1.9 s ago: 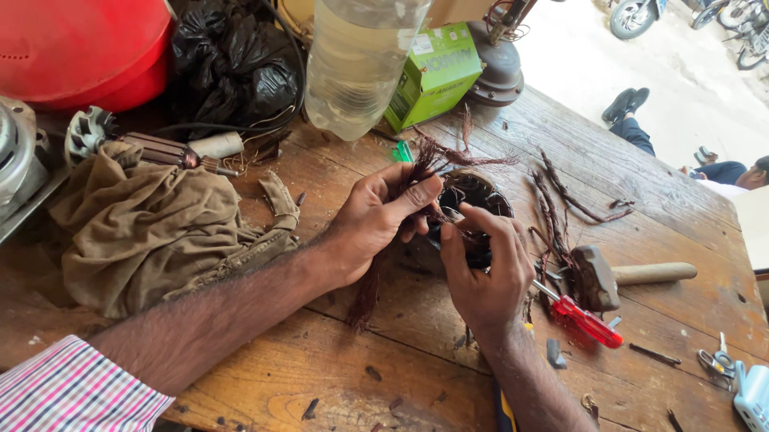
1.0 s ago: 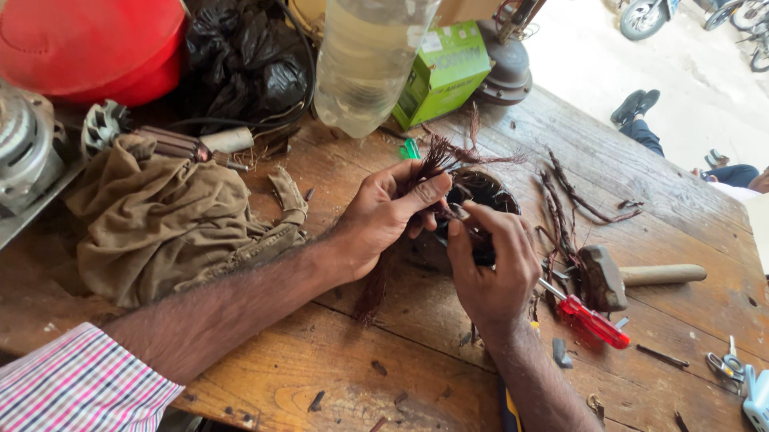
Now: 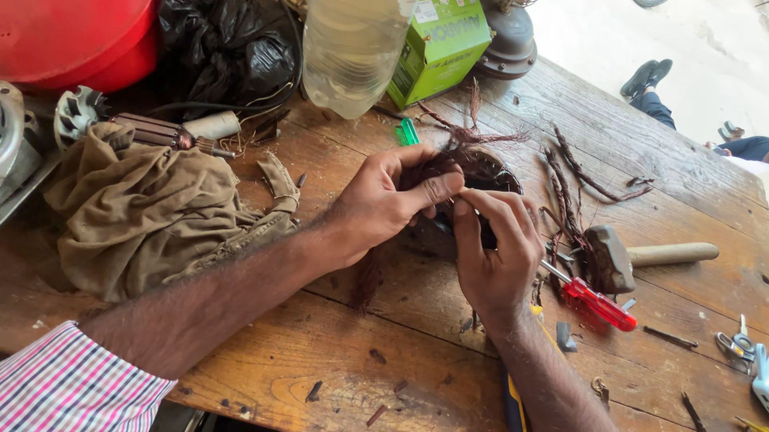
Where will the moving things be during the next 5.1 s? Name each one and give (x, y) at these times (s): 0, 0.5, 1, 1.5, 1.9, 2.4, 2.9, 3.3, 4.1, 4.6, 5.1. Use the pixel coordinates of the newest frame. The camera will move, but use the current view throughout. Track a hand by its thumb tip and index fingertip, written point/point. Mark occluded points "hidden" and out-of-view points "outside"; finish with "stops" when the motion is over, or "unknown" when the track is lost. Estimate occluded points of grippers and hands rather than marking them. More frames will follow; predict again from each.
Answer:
bundle of dark copper wire strands: (433, 168) (423, 161) (425, 160) (425, 159) (422, 154) (424, 153) stops
left hand: (458, 182)/(460, 180) (450, 177)/(452, 174) (450, 173)/(448, 173) (451, 172)/(449, 172) (446, 165)/(447, 172) (443, 163)/(444, 175) (447, 164)/(447, 176) (445, 160)/(444, 174) (448, 170)/(446, 179) (446, 162)/(443, 179) (446, 163)/(443, 180)
right hand: (463, 202)/(467, 189) (459, 209)/(503, 169) (460, 210)/(498, 169) (460, 211)/(499, 167) (459, 211)/(493, 171) (459, 211)/(501, 167) (459, 210)/(490, 172) (459, 208)/(463, 191) (462, 212)/(499, 163) (463, 208)/(491, 182) (461, 207)/(474, 186)

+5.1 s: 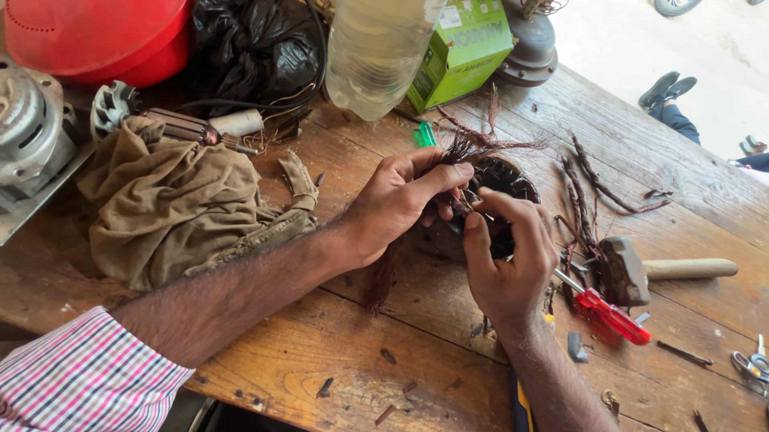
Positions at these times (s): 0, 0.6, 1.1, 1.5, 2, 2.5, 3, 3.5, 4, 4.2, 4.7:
left hand: (465, 170)/(461, 186) (464, 170)/(463, 184) (467, 165)/(465, 180) (467, 169)/(465, 182) (470, 170)/(465, 183) (467, 173)/(466, 185) (468, 168)/(463, 182) (467, 169)/(463, 182) (464, 160)/(468, 179) (465, 163)/(468, 179) (476, 187)/(474, 186)
right hand: (477, 214)/(492, 193) (476, 215)/(494, 187) (479, 216)/(501, 183) (479, 218)/(504, 177) (478, 218)/(517, 166) (477, 218)/(511, 169) (476, 214)/(505, 186) (477, 216)/(512, 175) (477, 214)/(491, 188) (478, 215)/(505, 181) (465, 207)/(486, 179)

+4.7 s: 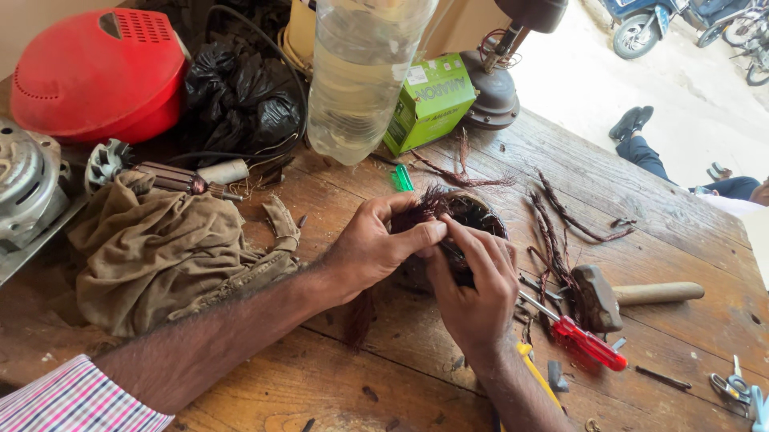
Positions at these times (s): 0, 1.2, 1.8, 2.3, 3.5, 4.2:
left hand: (440, 227)/(440, 225) (443, 235)/(446, 226) (434, 215)/(437, 224) (430, 214)/(433, 223) (432, 217)/(435, 224) (440, 232)/(442, 233)
right hand: (433, 245)/(449, 219) (419, 271)/(452, 244) (436, 246)/(451, 241) (434, 245)/(458, 238) (443, 248)/(474, 230) (462, 242)/(470, 239)

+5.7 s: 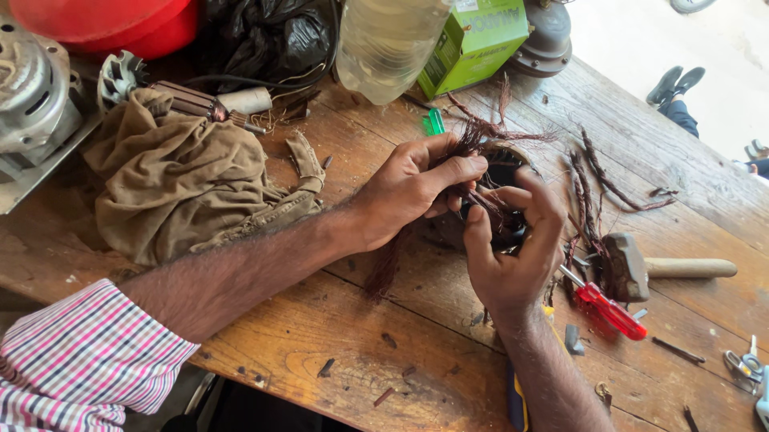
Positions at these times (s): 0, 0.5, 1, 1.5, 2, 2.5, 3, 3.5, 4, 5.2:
right hand: (481, 211)/(526, 179) (482, 207)/(521, 186) (481, 208)/(532, 178) (479, 210)/(530, 173) (480, 210)/(531, 178) (478, 208)/(500, 196) (480, 211)/(523, 188) (478, 211)/(523, 185) (481, 206)/(509, 194) (480, 209)/(504, 177)

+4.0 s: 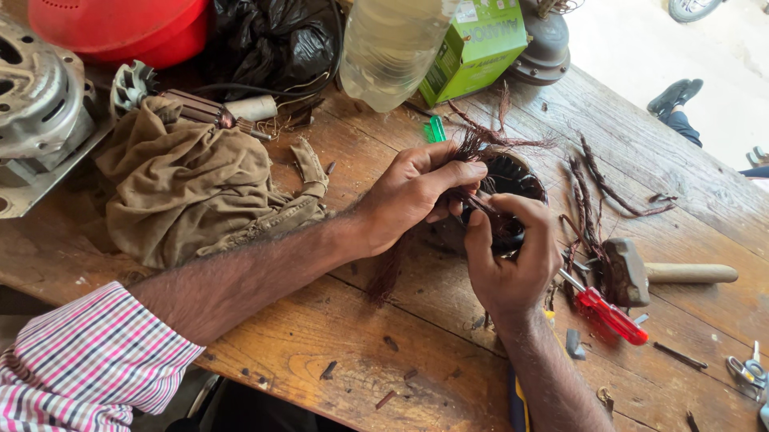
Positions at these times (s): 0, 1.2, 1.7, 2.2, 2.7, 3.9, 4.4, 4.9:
left hand: (478, 168)/(473, 184) (478, 169)/(481, 177) (479, 171)/(478, 179) (476, 171)/(488, 175) (477, 171)/(485, 176) (482, 170)/(484, 177) (479, 164)/(478, 175) (479, 167)/(476, 180)
right hand: (481, 211)/(508, 199) (480, 214)/(503, 182) (478, 214)/(497, 188) (477, 225)/(463, 194) (479, 212)/(506, 180) (480, 213)/(506, 175) (478, 212)/(494, 180) (478, 213)/(492, 179)

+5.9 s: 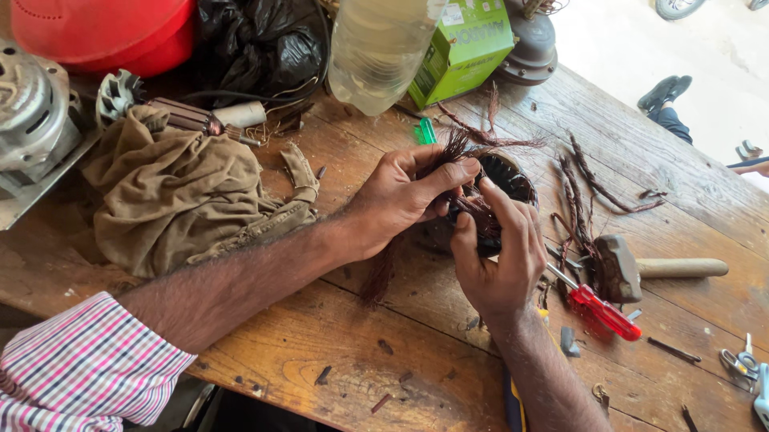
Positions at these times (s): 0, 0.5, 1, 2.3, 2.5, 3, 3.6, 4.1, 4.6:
bundle of dark copper wire strands: (446, 156) (446, 156) (447, 158) (450, 160) (449, 166) (457, 177) (481, 172) (469, 139) (479, 165)
left hand: (468, 169)/(469, 180) (469, 170)/(466, 182) (470, 172)/(471, 181) (464, 175)/(470, 182) (478, 181)/(476, 184) (476, 202)/(478, 201) (494, 196)/(496, 191) (493, 171)/(495, 166) (496, 197)/(506, 187)
right hand: (469, 215)/(489, 182) (468, 213)/(481, 182) (469, 217)/(494, 180) (483, 213)/(494, 189) (469, 218)/(492, 185) (462, 219)/(494, 187) (496, 204)/(500, 206) (492, 212)/(549, 172) (510, 203)/(504, 215)

